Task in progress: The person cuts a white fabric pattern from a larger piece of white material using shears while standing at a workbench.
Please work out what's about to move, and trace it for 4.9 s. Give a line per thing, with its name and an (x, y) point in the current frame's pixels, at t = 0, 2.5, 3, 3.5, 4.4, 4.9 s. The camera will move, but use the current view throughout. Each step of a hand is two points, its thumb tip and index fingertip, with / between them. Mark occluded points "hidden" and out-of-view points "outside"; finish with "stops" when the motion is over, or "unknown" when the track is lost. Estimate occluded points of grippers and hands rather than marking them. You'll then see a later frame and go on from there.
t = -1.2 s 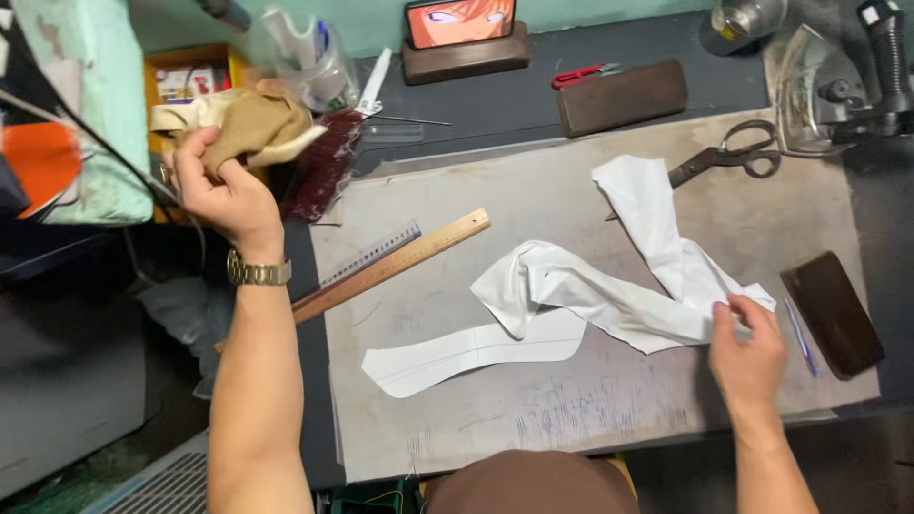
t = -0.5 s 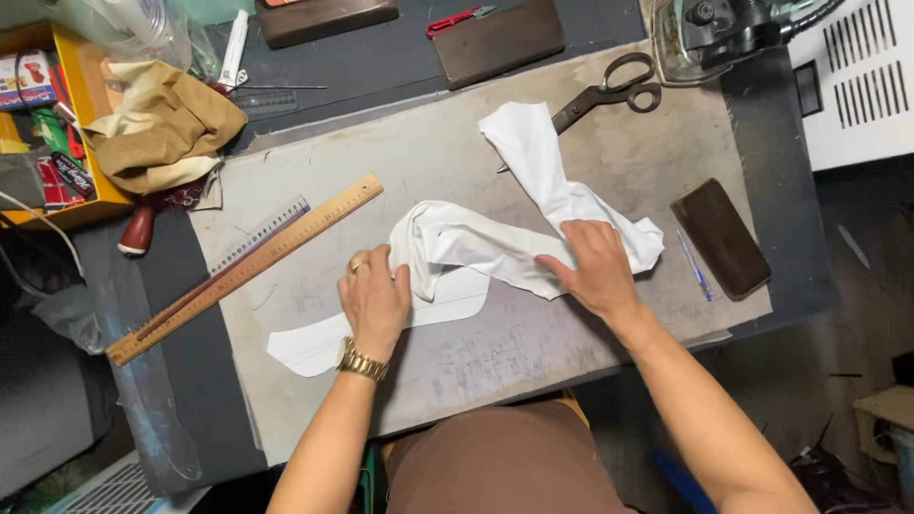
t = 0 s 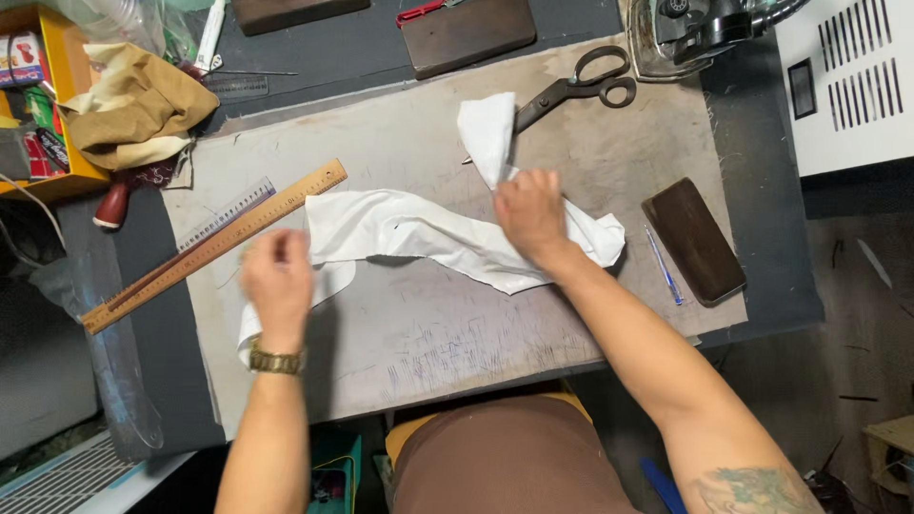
long white fabric strip: (493, 250) (559, 236) (564, 248) (583, 227) (575, 221) (573, 223)
white paper collar pattern: (317, 283) (264, 310) stops
left hand: (314, 240)/(299, 231) (392, 285)/(384, 258) (395, 317)/(396, 316) (397, 300)/(391, 296) (372, 327)/(379, 320) (370, 329)/(375, 320)
right hand: (492, 206)/(502, 208) (455, 259)/(449, 233) (569, 254)/(572, 245) (600, 180)/(592, 164) (473, 280)/(466, 278) (465, 276)/(463, 275)

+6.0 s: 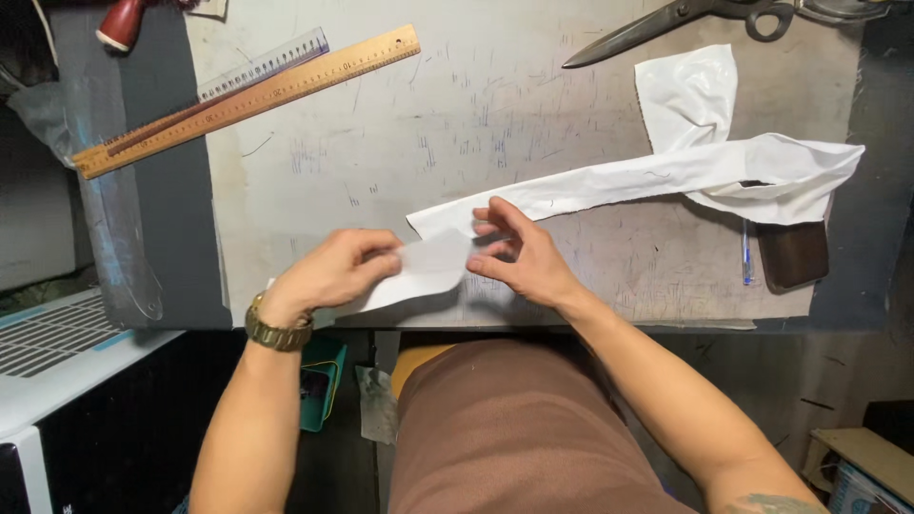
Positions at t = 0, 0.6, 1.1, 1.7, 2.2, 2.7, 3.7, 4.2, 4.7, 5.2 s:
large dark tailor shears: (688, 9) (688, 9) (688, 9) (688, 9) (688, 9) (688, 9) (692, 55) (497, 158) (480, 162) (480, 159)
left hand: (396, 259)/(396, 266) (401, 253)/(393, 265) (395, 254)/(375, 268) (388, 263)/(363, 275) (386, 258)/(367, 256) (448, 244)/(455, 229) (439, 243)/(457, 232) (455, 251)/(460, 231) (459, 290)/(451, 251) (453, 290)/(448, 251)
right hand: (471, 263)/(490, 210) (481, 215)/(486, 200) (475, 218)/(482, 208) (471, 220)/(482, 208) (471, 219)/(482, 209) (495, 197)/(501, 184) (721, 140)/(713, 84) (481, 219)/(501, 201) (467, 222)/(497, 200) (466, 220)/(497, 199)

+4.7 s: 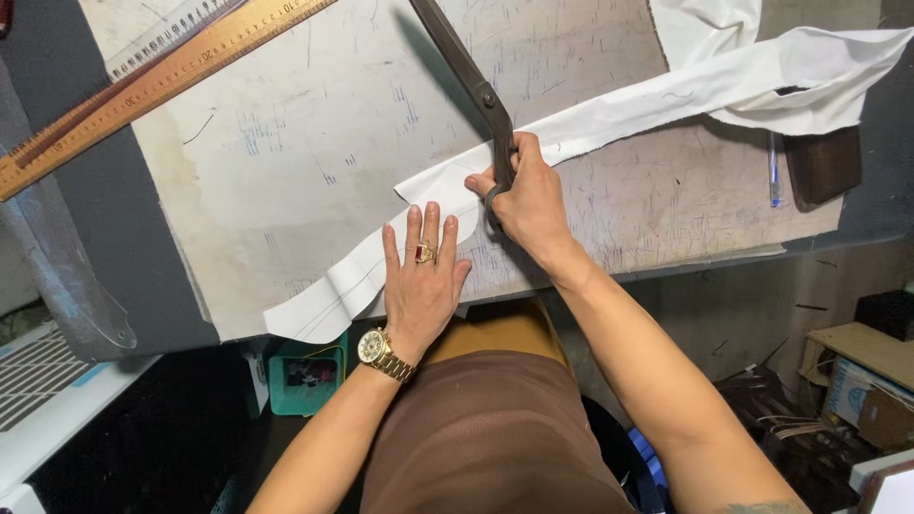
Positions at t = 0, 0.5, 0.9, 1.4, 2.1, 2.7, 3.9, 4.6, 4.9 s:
large dark tailor shears: (488, 103) (487, 100) (486, 98) (488, 99) (508, 135) (516, 314) (489, 294) (485, 286) (489, 298)
left hand: (469, 259)/(454, 217) (462, 260)/(450, 217) (448, 281)/(428, 238) (447, 278)/(427, 235) (458, 210)/(471, 189) (477, 238)/(464, 191) stops
right hand: (468, 181)/(499, 150) (467, 178)/(498, 148) (466, 178)/(499, 148) (466, 179)/(499, 149) (483, 215)/(502, 198) (525, 370)/(505, 358) (471, 345)/(476, 332) (468, 338)/(475, 314) (469, 350)/(475, 339)

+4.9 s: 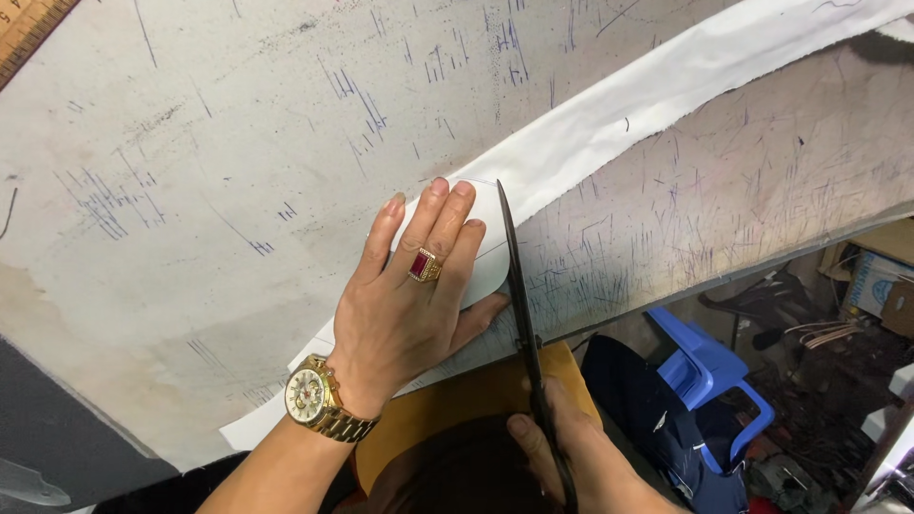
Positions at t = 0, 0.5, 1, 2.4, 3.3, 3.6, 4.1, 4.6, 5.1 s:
long white fabric strip: (728, 49) (728, 49) (728, 49) outside outside stops
large dark tailor shears: (528, 346) (527, 347) (522, 333) (609, 274) (683, 215) (669, 192) (663, 180) stops
left hand: (503, 286)/(474, 230) (499, 289)/(472, 232) (500, 288)/(472, 231) (504, 282)/(468, 227) (458, 249)/(468, 224) (456, 241)/(462, 226) (450, 258)/(458, 225) stops
right hand: (514, 421)/(515, 395) (513, 419)/(515, 405) (508, 412)/(514, 380) (571, 360)/(567, 346) (770, 290)/(758, 276) (738, 271)/(747, 250) (717, 258)/(705, 222) (717, 255)/(712, 218) (715, 257)/(703, 220)

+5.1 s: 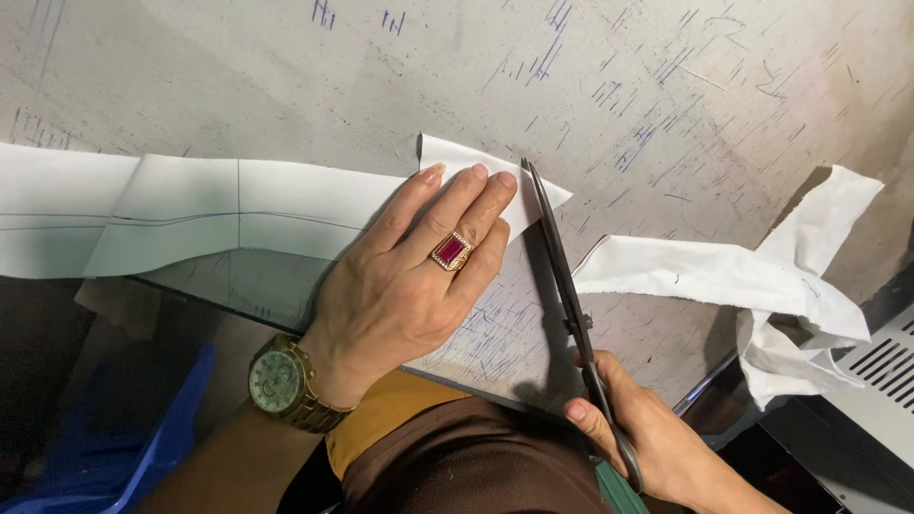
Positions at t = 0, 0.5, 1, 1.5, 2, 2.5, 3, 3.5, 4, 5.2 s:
large dark tailor shears: (578, 324) (578, 323) (576, 324) (587, 340) (633, 312) (636, 306) (665, 280) (711, 164) (718, 143) (722, 130)
left hand: (482, 245)/(499, 225) (482, 243)/(497, 226) (483, 238)/(497, 225) (476, 246)/(495, 224) (463, 263)/(495, 224) (480, 235)/(505, 203) (484, 233)/(499, 194) (460, 250)/(484, 237) (460, 260)/(476, 241) (442, 262)/(470, 251)
right hand: (570, 404)/(569, 373) (568, 400)/(573, 378) (567, 398)/(581, 391) (589, 415)/(590, 400) (652, 401)/(648, 392) (679, 391)/(671, 377) (739, 372)/(699, 349) (826, 257)/(768, 190) (845, 250)/(778, 158) (830, 237)/(793, 163)

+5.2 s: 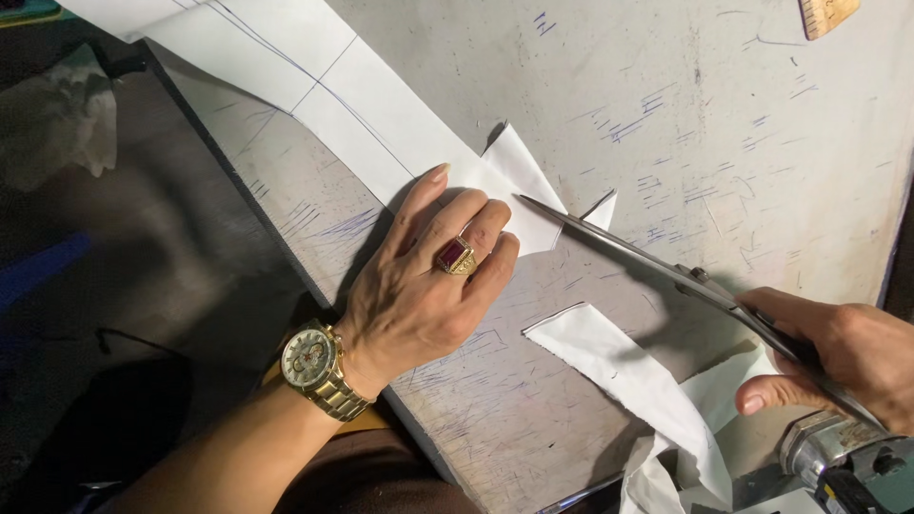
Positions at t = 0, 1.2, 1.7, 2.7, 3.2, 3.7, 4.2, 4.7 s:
large dark tailor shears: (691, 281) (671, 289) (665, 294) (653, 292) (643, 286) (655, 274) (579, 369) (585, 410)
long triangular white fabric scrap: hidden hidden hidden hidden (524, 159) (569, 117) (601, 117) (601, 117)
left hand: (480, 238)/(498, 247) (480, 240)/(496, 247) (476, 239)/(494, 247) (481, 237)/(498, 242) (494, 237)/(511, 236) (481, 230)/(502, 238) (505, 240)/(526, 218) (521, 272)/(490, 231)
right hand: (737, 400)/(728, 332) (708, 410)/(705, 324) (701, 416)/(694, 325) (682, 414)/(679, 333) (658, 409)/(674, 353) (661, 396)/(663, 337) (587, 477)/(576, 437) outside/(593, 499)

